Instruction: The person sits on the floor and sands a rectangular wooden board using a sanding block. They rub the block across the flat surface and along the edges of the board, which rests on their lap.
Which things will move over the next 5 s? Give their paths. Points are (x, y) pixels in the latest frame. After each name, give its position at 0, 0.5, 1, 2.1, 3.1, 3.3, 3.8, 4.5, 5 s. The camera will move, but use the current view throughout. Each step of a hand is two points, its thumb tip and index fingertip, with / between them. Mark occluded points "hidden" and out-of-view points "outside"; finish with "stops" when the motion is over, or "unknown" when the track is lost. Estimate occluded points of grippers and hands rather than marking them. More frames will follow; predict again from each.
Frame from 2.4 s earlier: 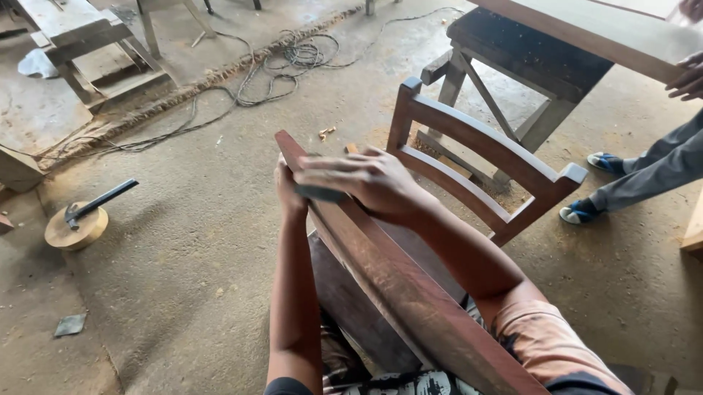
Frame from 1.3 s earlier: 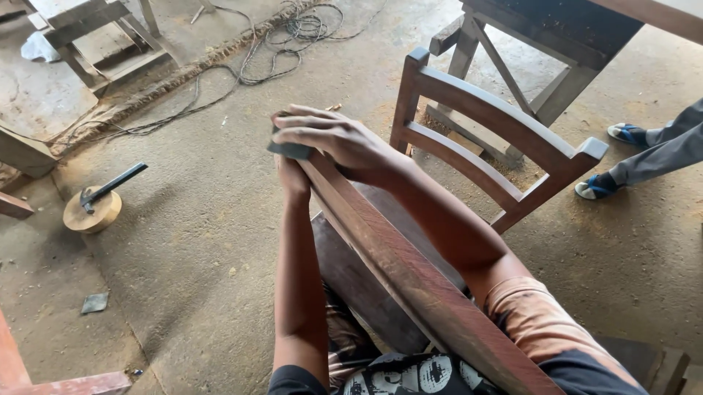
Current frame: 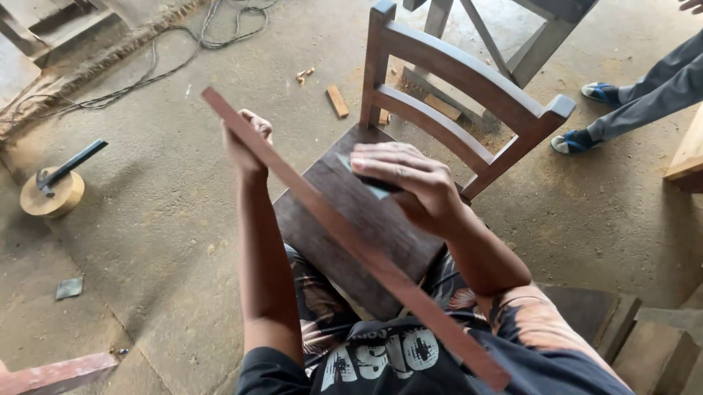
reddish-brown wooden board: (349, 239) (359, 229) (299, 248) (365, 215) (364, 220) (362, 218) (366, 214) stops
dark sanding block: (370, 180) (564, 278) (450, 266) (448, 213) (441, 272) (436, 228) (426, 194) (430, 187) (424, 212)
left hand: (235, 114)/(250, 127) (253, 112)/(259, 119) (159, 115)/(201, 108) (271, 248)/(261, 240) (360, 160)/(340, 149) (372, 155)/(353, 141) (371, 156)/(355, 143) (368, 152)/(353, 140) (347, 181)/(323, 163)
right hand: (378, 193)/(351, 171) (557, 285)/(544, 285) (460, 270)/(464, 267) (457, 218)/(452, 207) (455, 287)/(440, 266) (442, 238)/(437, 220) (431, 204)/(427, 187) (433, 194)/(430, 179) (422, 224)/(428, 204)

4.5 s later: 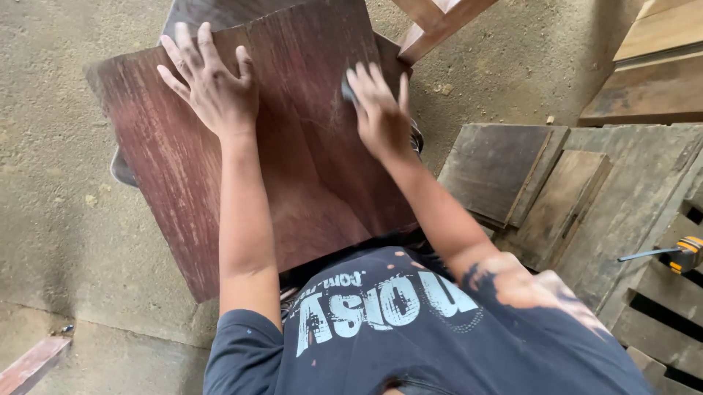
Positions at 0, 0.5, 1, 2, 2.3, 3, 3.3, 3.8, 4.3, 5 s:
reddish-brown wooden board: (272, 148) (270, 151) (267, 153) (268, 154) (267, 157) (271, 159) (271, 157) (268, 154) (267, 162) (272, 154)
dark sanding block: (351, 88) (352, 130) (335, 121) (347, 151) (346, 125) (356, 150) (356, 175) (391, 191) (387, 200) (365, 221)
left hand: (239, 46)/(203, 25) (224, 109)/(168, 90) (225, 109)/(170, 90) (228, 115)/(171, 93) (227, 115)/(171, 95) (230, 116)/(175, 96) (228, 112)/(175, 93) (230, 113)/(176, 94) (226, 118)/(172, 98) (230, 110)/(177, 89)
right hand: (358, 97)/(349, 74) (352, 147)/(354, 117) (329, 148)/(321, 126) (336, 163)/(327, 139) (332, 138)/(325, 117) (343, 167)/(333, 138) (346, 189)/(335, 166) (378, 199)/(370, 178) (376, 211)/(368, 192) (357, 230)/(344, 215)

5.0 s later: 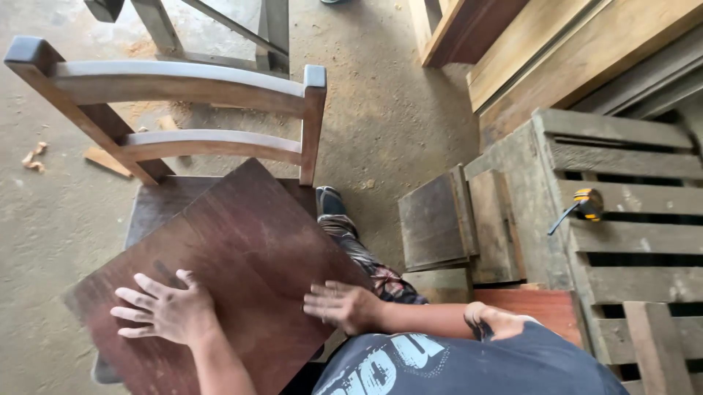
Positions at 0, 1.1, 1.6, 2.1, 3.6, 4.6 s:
reddish-brown wooden board: (228, 291) (230, 303) (234, 305) (244, 304) (241, 304) (239, 309)
dark sanding block: (326, 305) (294, 308) (296, 292) (282, 288) (210, 226) (220, 228)
left hand: (181, 273)/(137, 278) (183, 280)/(139, 285) (181, 278)/(138, 283) (189, 282)/(144, 290) stops
right hand: (324, 317)/(306, 309) (294, 320)/(272, 304) (302, 318)/(285, 292) (289, 303)/(270, 284) (204, 234)/(192, 228) (216, 233)/(205, 223)

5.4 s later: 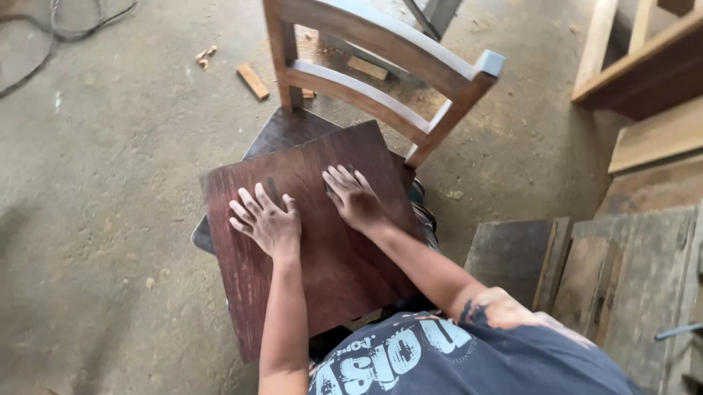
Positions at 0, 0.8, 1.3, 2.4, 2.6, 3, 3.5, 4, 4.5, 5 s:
reddish-brown wooden board: (316, 239) (316, 238) (316, 240) (315, 235) (320, 239) (317, 239) (315, 235) (314, 232) (310, 230) (310, 226)
dark sanding block: (337, 184) (319, 170) (321, 168) (326, 175) (337, 202) (321, 171) (320, 177) (326, 175) (323, 168) (329, 161)
left hand: (287, 200)/(257, 186) (289, 197)/(258, 184) (288, 198)/(259, 184) (288, 197)/(260, 183) (288, 198)/(259, 185) (287, 199)/(259, 185) (287, 199)/(260, 185) (285, 197)/(259, 183) (223, 217)/(198, 228) (226, 220)/(202, 229)
right hand: (328, 193)/(323, 173) (307, 178)/(308, 151) (306, 178)/(307, 154) (315, 181)/(309, 165) (331, 212)/(319, 197) (312, 176)/(302, 165) (308, 183)/(304, 169) (319, 178)/(315, 159) (319, 177)/(316, 153) (319, 170)/(321, 145)

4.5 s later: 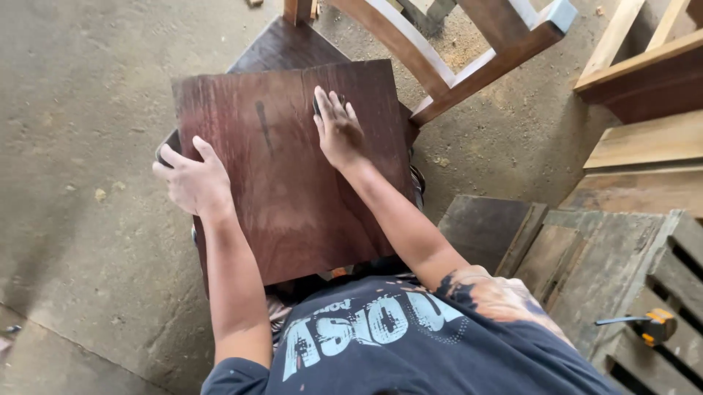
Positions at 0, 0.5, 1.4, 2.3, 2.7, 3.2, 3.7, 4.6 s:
reddish-brown wooden board: (297, 173) (299, 169) (301, 172) (301, 175) (305, 172) (316, 174) (311, 174) (309, 168)
dark sanding block: (323, 106) (331, 100) (354, 186) (333, 120) (353, 168) (336, 193) (326, 145) (275, 116)
left hand: (198, 142)/(166, 149) (202, 145)/(171, 151) (204, 144)/(176, 150) (206, 150)/(168, 147) (218, 174)/(183, 175) (277, 216)/(239, 191) (296, 206)/(260, 178) (195, 199)/(178, 200)
right hand: (316, 116)/(318, 87) (318, 108)/(324, 79) (341, 200)/(343, 167) (318, 136)/(319, 104) (339, 185)/(338, 152) (329, 213)/(317, 184) (307, 170)/(308, 129) (261, 132)/(257, 102)

